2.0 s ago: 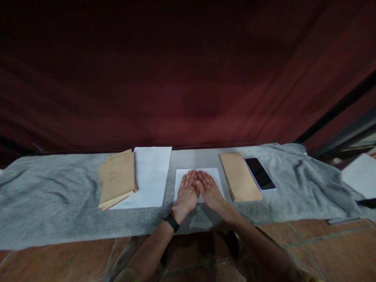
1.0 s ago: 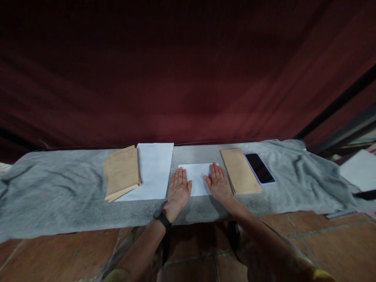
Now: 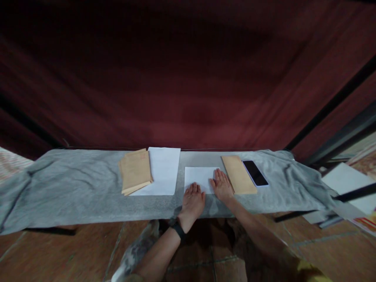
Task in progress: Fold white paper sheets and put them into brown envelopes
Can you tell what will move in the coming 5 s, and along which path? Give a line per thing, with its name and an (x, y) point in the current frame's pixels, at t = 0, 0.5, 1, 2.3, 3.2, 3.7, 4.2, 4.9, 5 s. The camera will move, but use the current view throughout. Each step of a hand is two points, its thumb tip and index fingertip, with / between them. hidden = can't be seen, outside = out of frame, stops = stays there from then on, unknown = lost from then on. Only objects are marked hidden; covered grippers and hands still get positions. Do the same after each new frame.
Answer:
folded white paper sheet: (202, 179) (205, 180) (204, 180) (205, 180) (207, 171) (206, 179) (203, 175) (203, 176) (203, 178)
left hand: (202, 194)/(199, 186) (200, 181)/(203, 171) (197, 180)/(193, 170) (210, 194)/(204, 179) (198, 179)/(205, 176) (192, 185)/(202, 180) (196, 187)/(198, 185) (192, 181)/(188, 169) (193, 181)/(188, 168)
right hand: (212, 181)/(216, 171) (202, 177)/(201, 170) (206, 180)/(209, 170) (222, 179)/(222, 178) (224, 181)/(219, 175) (220, 182)/(215, 179) (218, 183)/(214, 180) (215, 181)/(214, 174) (216, 181)/(215, 172)

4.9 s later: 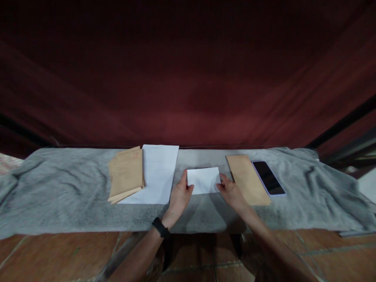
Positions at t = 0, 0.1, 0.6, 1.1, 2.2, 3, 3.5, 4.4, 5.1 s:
left hand: (191, 186)/(186, 171) (191, 186)/(186, 170) (190, 186)/(192, 177) (200, 189)/(202, 179) (198, 183)/(191, 172) (203, 189)/(203, 175) (206, 188)/(204, 176) (207, 188)/(202, 174) (202, 188)/(199, 173)
right hand: (218, 186)/(217, 177) (219, 186)/(219, 174) (218, 187)/(215, 178) (217, 185)/(214, 176) (215, 184)/(218, 174) (205, 184)/(204, 175) (209, 185)/(209, 173) (212, 187)/(214, 174) (211, 191)/(214, 176)

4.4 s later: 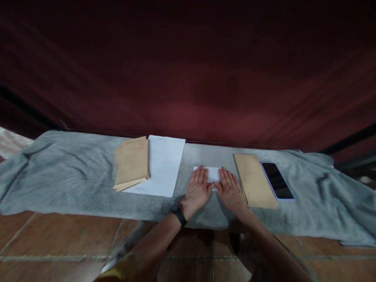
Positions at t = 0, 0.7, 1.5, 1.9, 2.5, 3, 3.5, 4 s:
left hand: (212, 184)/(208, 170) (208, 184)/(205, 169) (203, 191)/(207, 180) (199, 185)/(204, 181) (202, 168)/(198, 163) (197, 178)/(199, 163) (205, 182)/(207, 171) (208, 186)/(211, 171)
right hand: (217, 184)/(220, 171) (217, 188)/(221, 173) (218, 190)/(221, 175) (225, 187)/(221, 177) (225, 178)/(224, 183) (225, 181)/(226, 178) (225, 180)/(224, 173) (213, 184)/(214, 173)

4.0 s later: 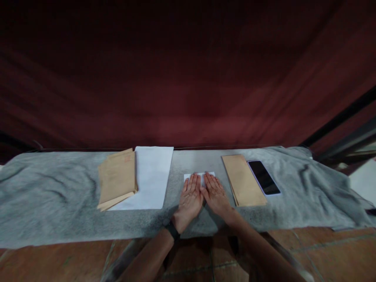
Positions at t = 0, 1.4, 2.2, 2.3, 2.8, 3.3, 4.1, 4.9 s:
left hand: (199, 191)/(200, 177) (209, 204)/(206, 186) (199, 200)/(198, 184) (197, 199)/(193, 184) (199, 190)/(201, 177) (197, 188)/(195, 176) (196, 189)/(190, 175) (206, 199)/(205, 183)
right hand: (203, 190)/(204, 177) (208, 189)/(213, 175) (204, 198)/(205, 182) (208, 196)/(209, 181) (203, 186)/(202, 175) (202, 186)/(204, 174) (208, 189)/(210, 173) (204, 195)/(204, 180)

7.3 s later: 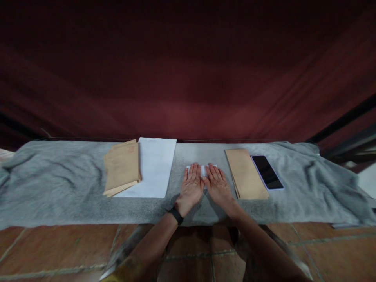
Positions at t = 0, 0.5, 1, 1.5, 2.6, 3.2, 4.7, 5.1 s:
folded white paper sheet: (202, 177) (202, 177) (203, 177) (203, 177) (204, 176) (212, 167) (201, 179) (201, 179)
left hand: (201, 180)/(200, 168) (198, 178)/(192, 167) (196, 184)/(196, 169) (196, 187)/(193, 172) (195, 174)/(194, 167) (201, 169)/(206, 170) (210, 190)/(210, 176) (212, 194)/(216, 178)
right hand: (205, 179)/(207, 168) (208, 178)/(215, 166) (205, 188)/(207, 172) (209, 194)/(214, 178) (205, 190)/(205, 176) (205, 183)/(206, 168) (217, 182)/(214, 175) (204, 182)/(204, 170)

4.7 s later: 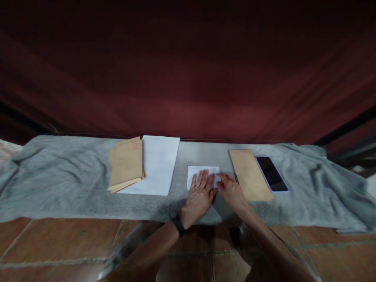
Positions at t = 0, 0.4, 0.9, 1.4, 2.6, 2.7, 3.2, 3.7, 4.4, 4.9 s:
left hand: (214, 190)/(214, 176) (215, 193)/(220, 178) (215, 193)/(216, 179) (205, 183)/(204, 170) (203, 183)/(207, 168) (202, 182)/(205, 168) (200, 179)/(193, 166) (198, 179)/(190, 165) (201, 189)/(206, 174) (200, 190)/(203, 175)
right hand: (221, 182)/(217, 175) (207, 182)/(207, 170) (210, 182)/(210, 170) (210, 182)/(212, 169) (204, 183)/(207, 169) (206, 182)/(210, 168) (211, 180)/(217, 166) (212, 180)/(220, 166) (203, 192)/(204, 175) (203, 193)/(207, 176)

